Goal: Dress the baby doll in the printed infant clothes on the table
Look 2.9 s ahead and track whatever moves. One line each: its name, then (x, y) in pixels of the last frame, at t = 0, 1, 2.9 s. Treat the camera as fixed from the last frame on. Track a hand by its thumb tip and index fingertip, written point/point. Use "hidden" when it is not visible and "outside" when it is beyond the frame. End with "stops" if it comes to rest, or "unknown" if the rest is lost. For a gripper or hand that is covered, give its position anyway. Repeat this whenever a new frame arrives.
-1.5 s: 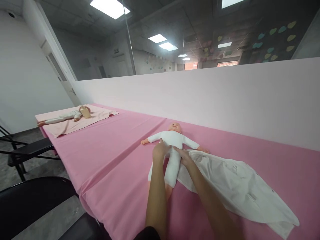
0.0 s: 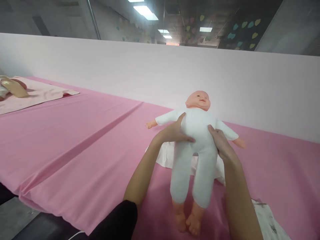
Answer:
baby doll with white cloth body: (197, 139) (191, 149) (192, 149)
left hand: (195, 143)/(182, 114) (185, 150)/(183, 132) unknown
right hand: (209, 125)/(207, 128) (197, 143)/(200, 144) (169, 134)/(166, 127)

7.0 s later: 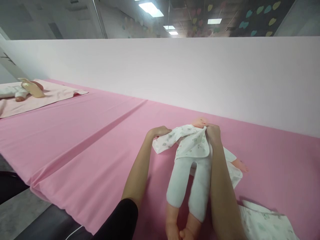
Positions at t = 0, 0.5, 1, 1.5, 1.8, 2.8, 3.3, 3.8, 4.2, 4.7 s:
white printed infant shirt: (194, 143) (191, 143) (193, 142) (193, 142) (193, 143) (189, 144) (186, 142) (186, 142) (185, 144) hidden
left hand: (173, 132)/(171, 137) (175, 130)/(174, 133) (178, 127)/(177, 131) (165, 130)/(167, 132) (170, 126)/(173, 129) (175, 130)/(175, 125) (221, 154)/(223, 144) (221, 144)/(224, 136) (222, 141)/(225, 135) (226, 141)/(228, 126)
right hand: (206, 128)/(202, 128) (194, 128)/(193, 128) (206, 123)/(208, 121) (206, 123)/(208, 122) (204, 124)/(205, 122) (217, 141)/(217, 145) (227, 142)/(221, 138) (245, 132)/(241, 138) (218, 141)/(218, 139) unknown

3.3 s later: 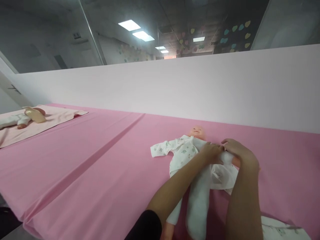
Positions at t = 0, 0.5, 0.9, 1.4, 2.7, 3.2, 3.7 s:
left hand: (223, 162)/(223, 151) (221, 151)/(222, 143) (222, 149)/(223, 142) (224, 148)/(224, 132) (230, 158)/(233, 149) (234, 153)/(223, 152) (228, 147)/(222, 147)
right hand: (226, 149)/(220, 145) (240, 138)/(237, 144) (218, 148)/(218, 146) unknown

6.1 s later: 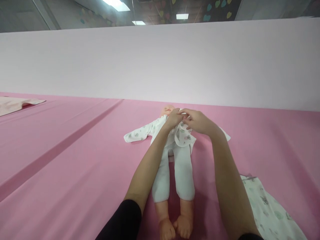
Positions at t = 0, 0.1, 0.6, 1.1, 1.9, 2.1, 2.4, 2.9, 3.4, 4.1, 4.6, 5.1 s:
baby doll with white cloth body: (171, 147) (172, 146) (172, 146) (172, 146) (172, 146) (172, 146) (172, 146) (172, 146) (174, 151) (171, 184) (168, 221) hidden
white printed infant shirt: (175, 132) (175, 132) (175, 134) (173, 134) (171, 134) (172, 135) (172, 135) (173, 136) (175, 138) (172, 148) stops
left hand: (184, 114)/(185, 114) (181, 116)/(182, 112) (173, 127)/(179, 118) (168, 121)/(172, 116) (173, 119)/(174, 118) (173, 118)/(175, 118) (172, 117)/(175, 118) (174, 118)/(176, 120) (178, 125)/(173, 114) (166, 146)/(168, 138) (151, 151)/(156, 141) (151, 153)/(156, 142)
right hand: (187, 120)/(179, 115) (198, 120)/(192, 114) (202, 125)/(198, 125) (184, 119)/(187, 127) (175, 116)/(176, 119) (176, 116)/(176, 118) (177, 117)/(175, 118) (177, 118)/(176, 119) (181, 124)/(182, 125) (181, 155)/(188, 141) (188, 165)/(190, 153) (215, 192)/(224, 177)

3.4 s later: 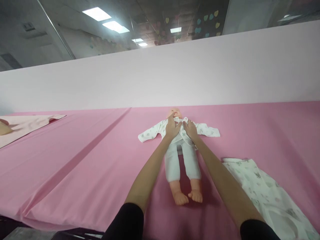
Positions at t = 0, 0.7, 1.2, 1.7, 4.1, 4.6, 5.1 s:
baby doll with white cloth body: (179, 141) (179, 156) (179, 170) (175, 185) stops
white printed infant pants: (265, 195) (265, 195) (265, 195) (265, 195) outside outside (224, 231)
left hand: (181, 122)/(176, 114) (173, 140)/(174, 134) (161, 145)/(164, 137) (161, 147)/(164, 138) outside unknown
right hand: (184, 123)/(184, 124) (185, 146)/(191, 135) (192, 153)/(193, 144) (215, 170)/(222, 159) outside unknown

